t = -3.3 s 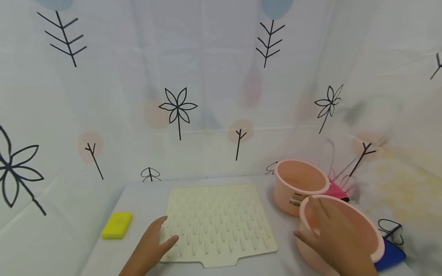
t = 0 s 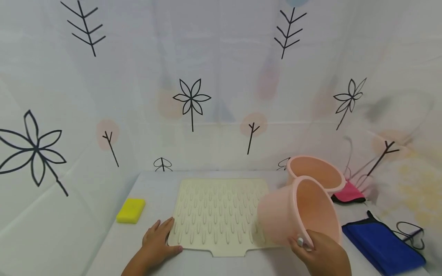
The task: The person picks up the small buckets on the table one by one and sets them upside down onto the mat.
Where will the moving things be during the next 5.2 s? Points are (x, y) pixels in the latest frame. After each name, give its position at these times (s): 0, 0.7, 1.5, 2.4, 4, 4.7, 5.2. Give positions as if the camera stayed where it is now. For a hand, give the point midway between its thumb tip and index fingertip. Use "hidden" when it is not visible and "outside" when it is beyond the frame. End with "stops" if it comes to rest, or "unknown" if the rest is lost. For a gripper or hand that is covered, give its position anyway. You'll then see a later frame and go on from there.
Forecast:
small pink plastic bucket: (299, 215) (276, 204) (253, 200) (233, 202) (225, 210) (219, 207) (211, 204)
right hand: (300, 241) (280, 230) (260, 229) (244, 233) (242, 237) (244, 235) (258, 219)

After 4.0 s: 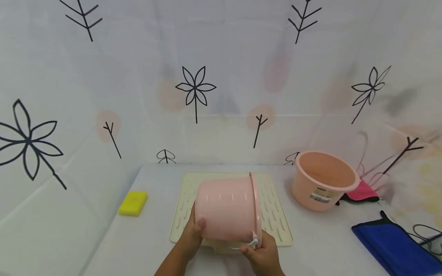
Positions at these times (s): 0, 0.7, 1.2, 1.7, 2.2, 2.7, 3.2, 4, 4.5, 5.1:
small pink plastic bucket: (228, 209) (222, 207) (214, 202) (205, 198) (191, 195) (170, 191) (155, 184) (155, 184) (173, 184) (188, 186)
left hand: (210, 203) (205, 201) (197, 199) (188, 197) (173, 193) (153, 190) (138, 183) (138, 174) (161, 175) (188, 179)
right hand: (245, 238) (248, 236) (263, 219) (283, 223) (286, 229) (285, 234) stops

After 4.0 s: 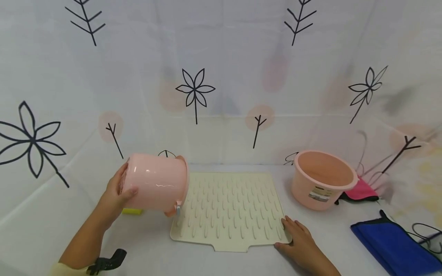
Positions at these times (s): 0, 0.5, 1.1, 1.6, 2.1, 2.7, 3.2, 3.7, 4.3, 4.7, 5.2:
small pink plastic bucket: (155, 183) (173, 183) (188, 185) (195, 189) (202, 190) stops
left hand: (139, 173) (161, 174) (188, 178) (199, 180) (213, 181) (216, 176) (218, 174) (218, 174) (207, 180) (189, 196) (188, 217)

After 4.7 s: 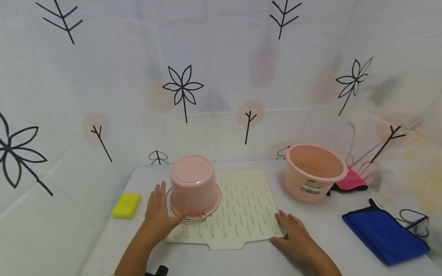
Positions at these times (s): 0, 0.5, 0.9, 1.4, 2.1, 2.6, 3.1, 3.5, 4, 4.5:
left hand: (181, 197) (181, 218) (181, 225) (183, 229) (183, 230) unknown

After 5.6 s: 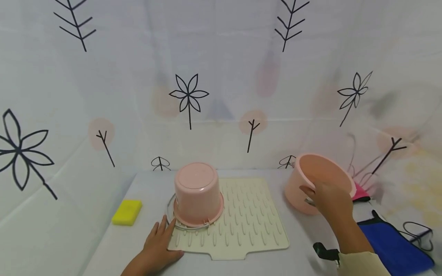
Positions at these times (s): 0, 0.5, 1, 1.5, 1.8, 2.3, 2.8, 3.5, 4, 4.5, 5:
pink plastic bucket with label: (319, 184) (312, 184) (305, 188) (284, 197) (277, 198) (271, 200) (271, 203) (269, 205) (268, 206) (266, 207) (266, 209)
right hand: (317, 196) (313, 201) (308, 208) (298, 217) (294, 219) (293, 220) (294, 223) stops

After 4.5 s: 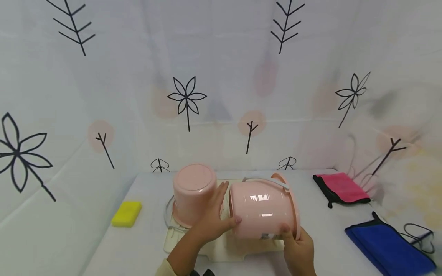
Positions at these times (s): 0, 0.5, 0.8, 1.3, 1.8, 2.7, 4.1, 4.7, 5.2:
pink plastic bucket with label: (264, 209) (263, 210) (263, 211) (263, 211) (260, 207) (253, 197) (248, 198) (252, 195) (250, 194)
left hand: (240, 198) (241, 205) (243, 208) (244, 209) (242, 212) (248, 205) (270, 195) (282, 187) (276, 179)

